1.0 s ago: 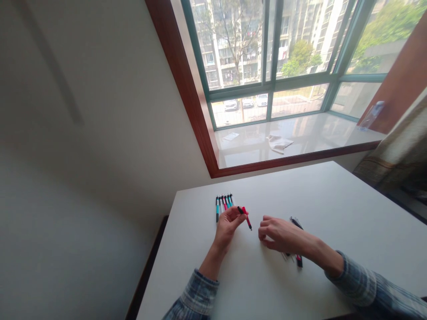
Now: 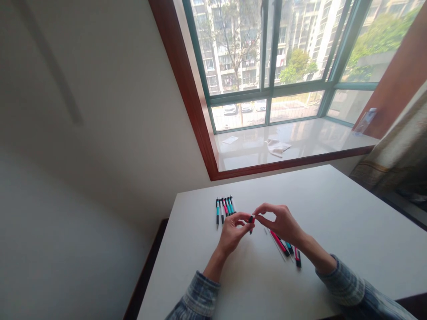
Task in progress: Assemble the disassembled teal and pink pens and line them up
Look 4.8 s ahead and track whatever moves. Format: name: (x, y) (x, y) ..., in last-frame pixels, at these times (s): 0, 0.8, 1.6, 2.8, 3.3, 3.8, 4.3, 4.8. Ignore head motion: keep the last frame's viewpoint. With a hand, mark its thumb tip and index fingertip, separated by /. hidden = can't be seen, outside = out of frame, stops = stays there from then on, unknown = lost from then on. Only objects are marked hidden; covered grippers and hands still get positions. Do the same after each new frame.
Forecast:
pink pen barrel: (252, 223) (252, 222) (253, 225) (253, 224) (254, 225) (253, 225) (245, 216) (239, 212)
black pen grip section: (251, 219) (250, 219) (250, 222) (250, 221) (252, 221) (251, 223) (242, 215) (236, 212)
thin ink refill: (279, 250) (279, 250) (270, 246) (271, 252) (280, 209) (258, 207) (243, 208) (241, 207)
small metal spring: (266, 232) (266, 232) (266, 232) (266, 232) (266, 232) (266, 232) (266, 232) (248, 240)
left hand: (256, 223)/(255, 220) (255, 223)/(254, 221) (256, 226)/(256, 223) (256, 225)/(256, 223) (257, 226)/(256, 223) (257, 226)/(256, 223) (248, 218)/(246, 215) (241, 214)/(241, 210)
right hand: (257, 217)/(255, 217) (280, 244)/(277, 248) (278, 252)/(282, 259) (287, 259)/(282, 258) (276, 218)/(274, 218) (257, 216)/(256, 217) (256, 223)/(255, 223) (250, 241)/(249, 243)

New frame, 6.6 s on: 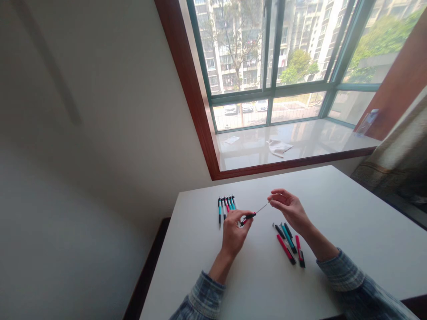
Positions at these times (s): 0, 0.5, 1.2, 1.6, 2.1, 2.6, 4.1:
black pen grip section: (250, 216) (250, 216) (251, 216) (254, 217) (281, 191) (273, 196) (260, 209)
small metal spring: (269, 199) (265, 205) (259, 213) hidden hidden hidden hidden
right hand: (272, 202)/(272, 194) (266, 208)/(265, 202) (260, 213)/(259, 214) (257, 219)/(256, 216) (283, 190)/(280, 187) (274, 197)/(272, 193) (262, 210)/(260, 208)

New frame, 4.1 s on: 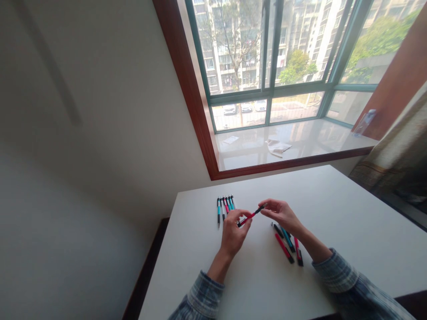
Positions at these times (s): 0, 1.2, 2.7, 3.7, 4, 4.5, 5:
black pen grip section: (258, 210) (259, 211) (260, 217) (258, 216) (259, 217) (257, 220) (258, 228)
left hand: (250, 219)/(253, 216) (250, 218)/(253, 217) (251, 219)/(252, 215) (250, 219)/(252, 216) (250, 219)/(252, 216) (242, 212)/(233, 197) (246, 212)/(241, 201)
right hand: (261, 211)/(259, 208) (264, 207)/(261, 206) (261, 212)/(265, 220) (260, 214)/(261, 218) (260, 213)/(264, 222) (257, 222)/(259, 225) (256, 227)/(260, 230)

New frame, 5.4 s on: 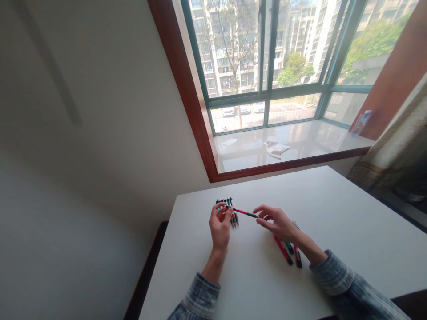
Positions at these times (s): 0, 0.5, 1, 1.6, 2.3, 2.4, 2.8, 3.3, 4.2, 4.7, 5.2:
pink pen barrel: (241, 212) (248, 202) (240, 208) (236, 205) stops
black pen grip section: (252, 215) (258, 205) (245, 215) (239, 215) stops
black pen grip section: (276, 233) (276, 233) (276, 233) (276, 233) (276, 233) (276, 233) (270, 219) (248, 220) (254, 224) stops
silver pen tip cone: hidden hidden hidden hidden (270, 228) (270, 228) (270, 228) (270, 228) (263, 220) (263, 222) (263, 224)
left hand: (232, 208)/(226, 205) (224, 207)/(220, 203) (220, 210)/(222, 209) (220, 211)/(223, 210) (232, 212)/(233, 211) (232, 212)/(234, 211) (241, 215)/(241, 214) (252, 223)/(251, 221) (258, 225)/(258, 222) (259, 226)/(259, 224) (260, 226)/(260, 225)
right hand: (257, 220)/(254, 216) (265, 209)/(265, 211) (248, 221)/(246, 226) (251, 219)/(249, 222) (286, 240)/(265, 216) (286, 241)/(265, 218) (274, 229)/(264, 207) (260, 230)/(254, 216) (265, 221)/(263, 220) (265, 222)/(263, 222) (264, 222)/(268, 229)

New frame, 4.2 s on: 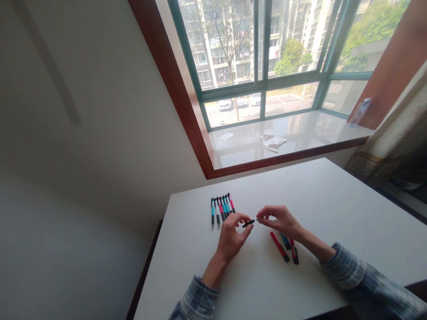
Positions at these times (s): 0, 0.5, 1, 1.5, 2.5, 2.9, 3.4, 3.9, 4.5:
pink pen barrel: (280, 246) (280, 246) (280, 246) (280, 246) (280, 246) (280, 246) (277, 243) (254, 227) (250, 223)
silver pen tip cone: (257, 220) (256, 221) (257, 224) (257, 223) (257, 225) (251, 225) (249, 228) hidden hidden
left hand: (252, 224)/(252, 222) (252, 225)/(253, 223) (254, 226)/(254, 225) (253, 225)/(254, 224) (255, 225)/(250, 218) (251, 220)/(248, 213) (250, 220)/(247, 213) (251, 224)/(250, 217) (251, 224)/(250, 220)
right hand: (259, 220)/(257, 219) (259, 222)/(257, 221) (257, 221)/(262, 228) (259, 225)/(258, 224) (257, 225)/(259, 234) (278, 250)/(261, 220) (290, 262)/(264, 230) (259, 245)/(246, 215) (264, 235)/(258, 224)

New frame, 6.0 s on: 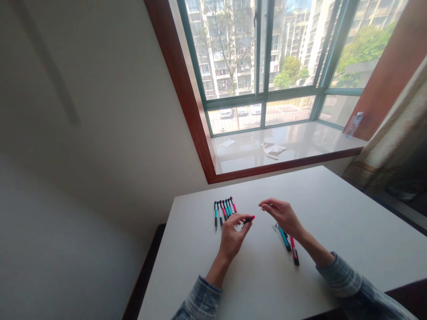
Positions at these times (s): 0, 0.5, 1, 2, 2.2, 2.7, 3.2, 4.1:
left hand: (252, 221)/(254, 218) (254, 223)/(256, 219) (250, 220)/(248, 216) stops
right hand: (263, 206)/(260, 208) (257, 216)/(254, 217) (270, 209)/(266, 213) (280, 230)/(281, 234) (281, 228)/(279, 231) (279, 234)/(285, 241) (281, 237)/(281, 240) (266, 251)/(262, 250)

